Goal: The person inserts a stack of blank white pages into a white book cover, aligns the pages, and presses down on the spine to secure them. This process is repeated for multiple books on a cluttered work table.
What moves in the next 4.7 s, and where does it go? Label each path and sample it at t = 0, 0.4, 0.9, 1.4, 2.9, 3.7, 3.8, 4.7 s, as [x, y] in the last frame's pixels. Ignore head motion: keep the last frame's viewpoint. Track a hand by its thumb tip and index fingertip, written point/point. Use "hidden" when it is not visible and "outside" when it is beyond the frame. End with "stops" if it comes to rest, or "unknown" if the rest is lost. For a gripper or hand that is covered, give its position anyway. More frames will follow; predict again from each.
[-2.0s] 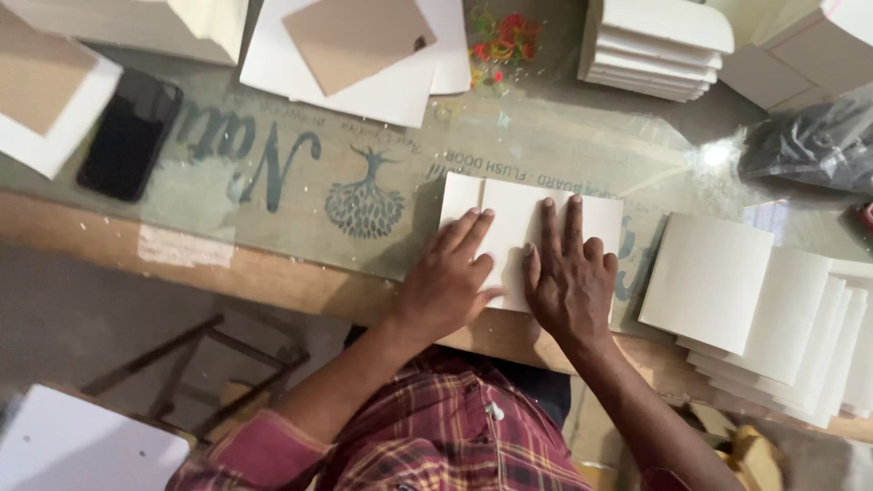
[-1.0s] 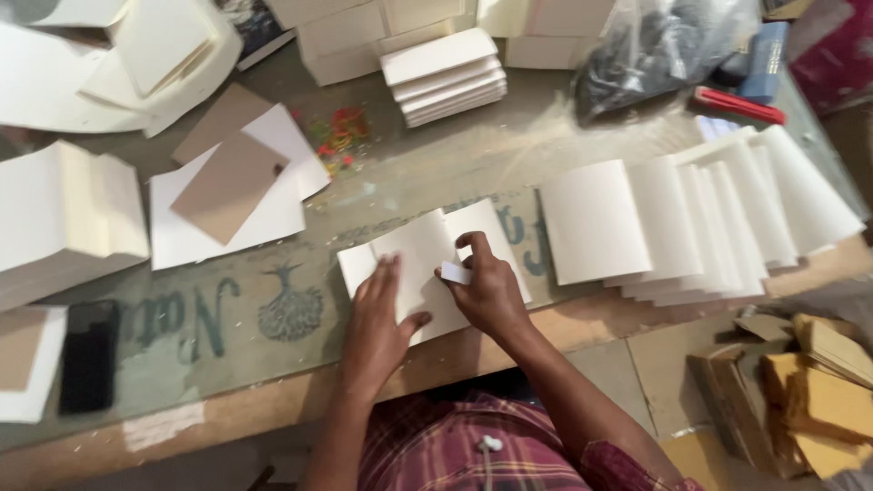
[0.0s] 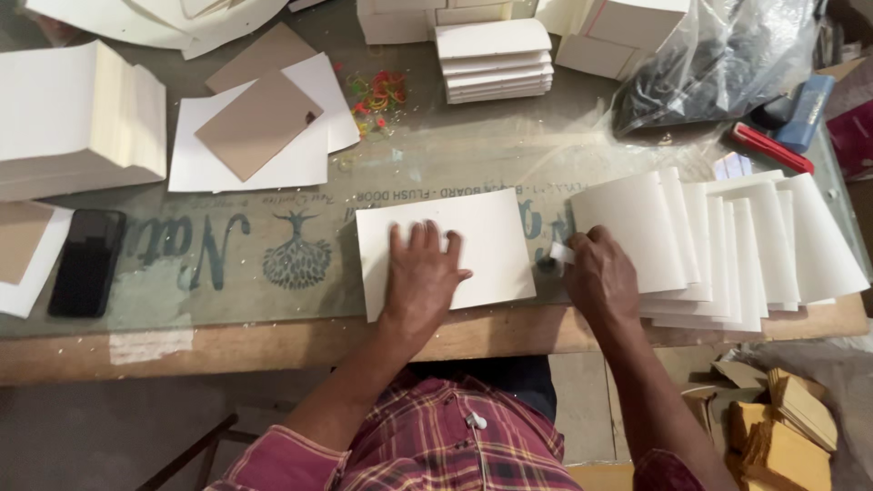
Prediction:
small white folding tool: [562, 254] [549, 291] [516, 321] [518, 319] [580, 236] [539, 231] [541, 229] [575, 232]
bundle of white pages: [628, 235] [567, 225] stops
bundle of white pages: hidden hidden [494, 238] [482, 240] [475, 241] [449, 242] [450, 242] [477, 247]
left hand: [471, 273]/[450, 230] [507, 240]/[503, 231] [502, 235]/[480, 203] [485, 224]/[472, 199] [407, 277]/[404, 247] [394, 266]/[389, 246] [394, 266]/[389, 246] [381, 248]/[388, 228]
right hand: [575, 254]/[573, 247] [530, 287]/[539, 289] [525, 310]/[516, 306] [527, 309]/[509, 303] [558, 237]/[567, 231] [523, 228]/[539, 213] [523, 228]/[530, 228] [543, 241]/[542, 246]

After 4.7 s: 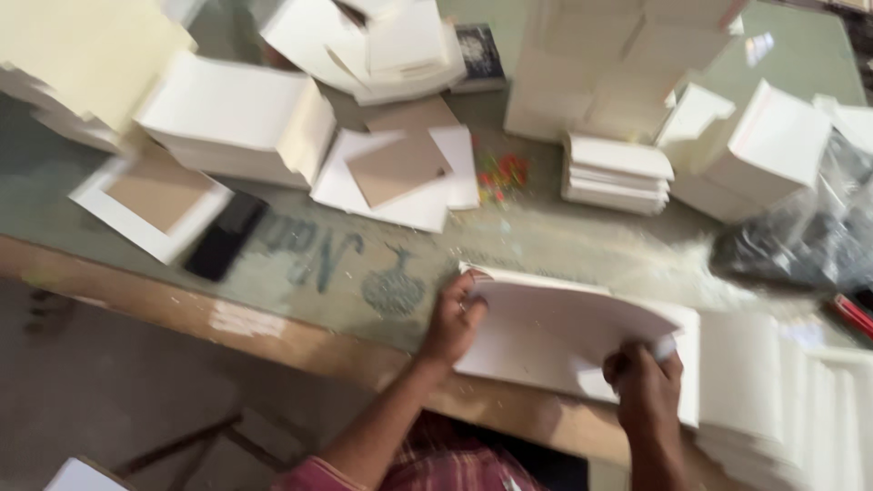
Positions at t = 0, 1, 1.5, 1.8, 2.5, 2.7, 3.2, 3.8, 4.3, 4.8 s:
small white folding tool: [663, 348] [708, 354] [503, 326] [551, 334] hidden hidden hidden hidden hidden [548, 328]
bundle of white pages: [566, 331] [575, 323] [539, 323] [523, 331] [519, 311] [519, 311] [519, 309] [512, 317] stops
left hand: [482, 304]/[494, 288] [481, 322]/[470, 272] [480, 348]/[498, 314] [491, 355]/[495, 319] [491, 369]/[486, 328] [492, 371]/[486, 328] [490, 368]/[485, 328] [498, 338]/[516, 299] [490, 328]/[524, 300] [495, 331]/[523, 295]
right hand: [628, 347]/[626, 352] [661, 352]/[667, 360] [505, 337]/[515, 332] [536, 345]/[556, 314] [523, 318]/[545, 278] [524, 318]/[545, 280] [513, 316]/[540, 281] [531, 324]/[537, 285] [550, 389]/[528, 362] [534, 328]/[548, 333]

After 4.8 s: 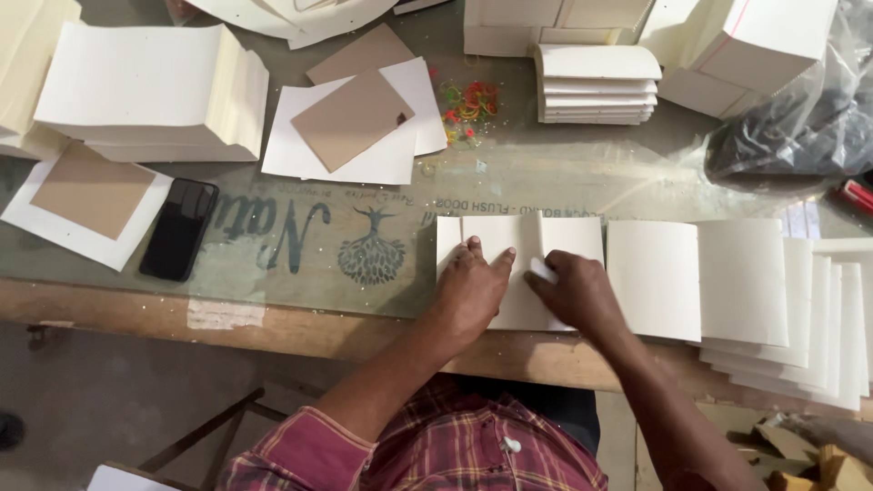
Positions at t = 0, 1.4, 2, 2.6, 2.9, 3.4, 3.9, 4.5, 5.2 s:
small white folding tool: [543, 271] [669, 271] [673, 287] [621, 317] [607, 331] [572, 349] [577, 350] [577, 346] [650, 306]
bundle of white pages: [502, 270] [631, 265] [736, 292] [665, 287] stops
bundle of white pages: hidden hidden hidden hidden hidden [559, 264] [551, 267] [551, 265] [529, 275]
left hand: [487, 286]/[511, 242] [491, 297]/[474, 239] [494, 305]/[480, 255] [521, 293]/[506, 255] [586, 282]/[586, 269] [575, 264]/[556, 229] [562, 258]/[554, 231] [566, 261]/[554, 233] [454, 271]/[458, 255]
right hand: [528, 276]/[544, 276] [649, 267]/[679, 230] [659, 303]/[673, 268] [603, 309]/[615, 306] [601, 324]/[610, 317] [573, 339]/[566, 333] [568, 336]/[575, 337] [569, 337]/[576, 335] [616, 296]/[613, 296]

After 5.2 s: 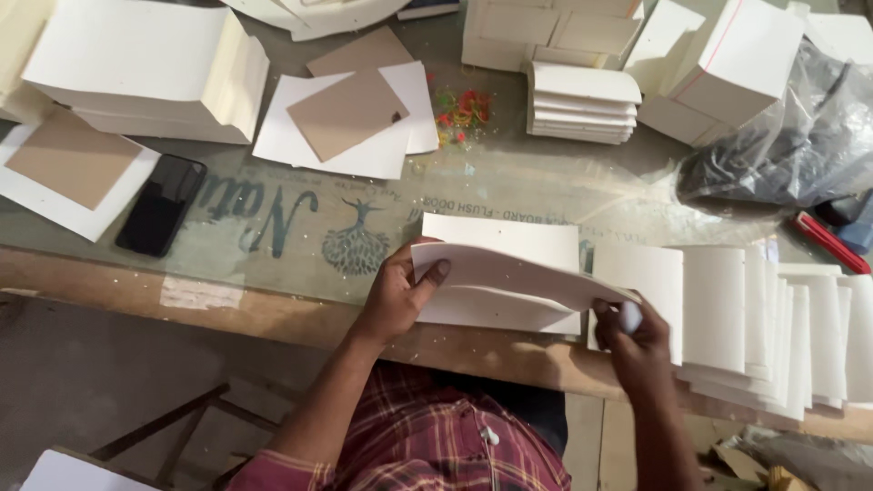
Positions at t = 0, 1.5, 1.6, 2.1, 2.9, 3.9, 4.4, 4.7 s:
small white folding tool: [629, 316] [468, 283] [503, 272] hidden hidden [523, 280] [574, 309] [575, 337]
bundle of white pages: [518, 277] [502, 267] [496, 264] [490, 262] [492, 262] [488, 274] [623, 297] [609, 300]
left hand: [447, 267]/[451, 252] [459, 299]/[467, 264] [462, 300]/[466, 259] [460, 322]/[453, 278] [470, 325]/[454, 277] [470, 315]/[488, 256] [476, 311]/[464, 271] [513, 302]/[508, 279]
right hand: [599, 304]/[595, 304] [467, 288]/[477, 287] [489, 277]/[502, 256] [495, 269]/[511, 226] [492, 268]/[505, 227] [512, 280]/[533, 252] [589, 323]/[587, 285] [569, 335]/[576, 324]

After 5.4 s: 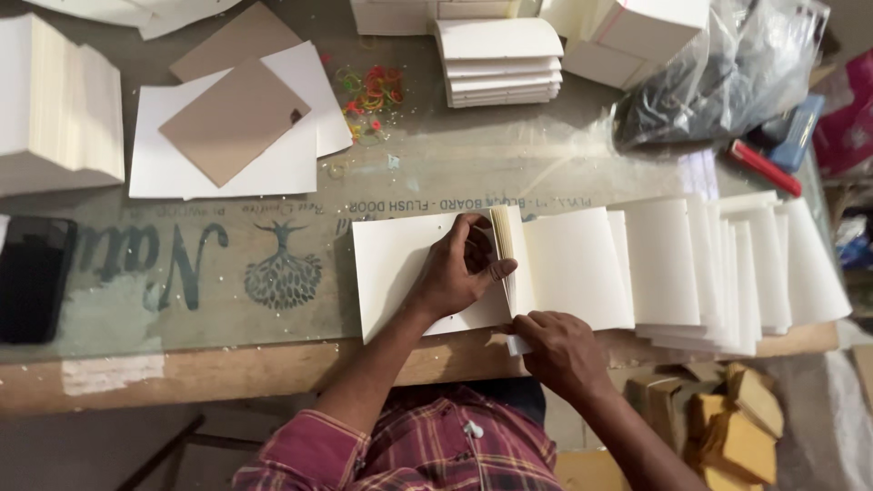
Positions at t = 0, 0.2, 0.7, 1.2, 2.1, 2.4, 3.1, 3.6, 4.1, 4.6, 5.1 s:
small white folding tool: [518, 344] [525, 344] [519, 342] [522, 343] [546, 254] [405, 291] hidden hidden hidden hidden hidden
bundle of white pages: [501, 259] [496, 267] [493, 262] [490, 265] [471, 265] [447, 274] [433, 271] [429, 273] [428, 274] [420, 275] [428, 285]
left hand: [515, 265]/[492, 222] [510, 261]/[483, 216] [507, 260]/[481, 248] [505, 258]/[485, 243] [401, 315]/[398, 279] [397, 312]/[399, 270] [410, 336]/[401, 296] [416, 340]/[397, 305] [416, 343]/[399, 307] [417, 342]/[390, 305] [411, 301]/[431, 253]
right hand: [529, 331]/[513, 328] [528, 331]/[520, 328] [529, 333]/[515, 326] [517, 332]/[517, 328] [526, 266]/[536, 261] [408, 296]/[418, 285] [440, 265]/[445, 218] [435, 269]/[445, 223] [434, 272]/[442, 227] [428, 276]/[435, 227] [480, 285]/[453, 264]

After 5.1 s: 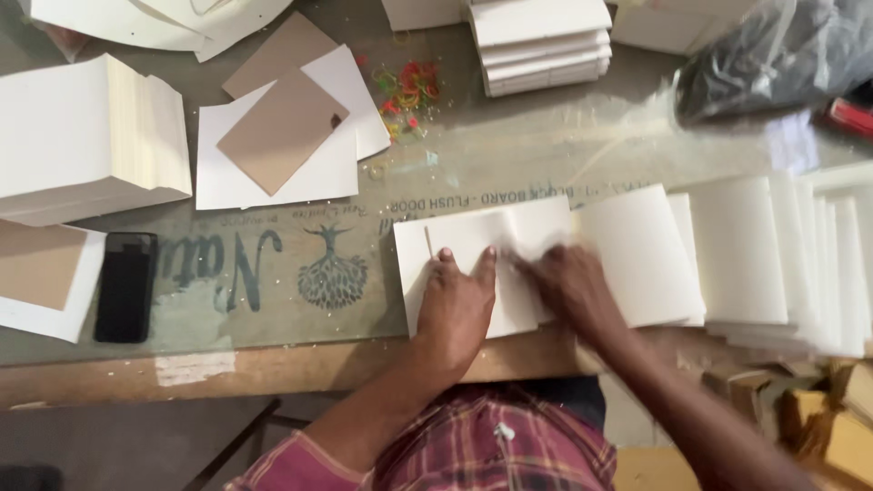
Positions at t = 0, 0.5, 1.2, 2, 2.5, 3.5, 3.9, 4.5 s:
small white folding tool: hidden [526, 259] [573, 257] [620, 254] [593, 255] [669, 233] [580, 309] [559, 313]
bundle of white pages: [482, 270] [485, 272] [620, 262] [722, 255] [655, 258] [667, 233] [630, 273] [630, 273]
left hand: [464, 286]/[485, 237] [478, 307]/[471, 250] [482, 300]/[457, 256] [474, 301]/[450, 253] [476, 303]/[446, 255] [465, 311]/[421, 265] [528, 287]/[516, 272] [513, 255]/[506, 252]
right hand: [537, 270]/[508, 249] [502, 275]/[525, 238] [597, 265]/[583, 224] [628, 269]/[628, 243] [563, 263]/[574, 256] [655, 247]/[690, 203] [562, 307]/[577, 307] [539, 307]/[562, 323]

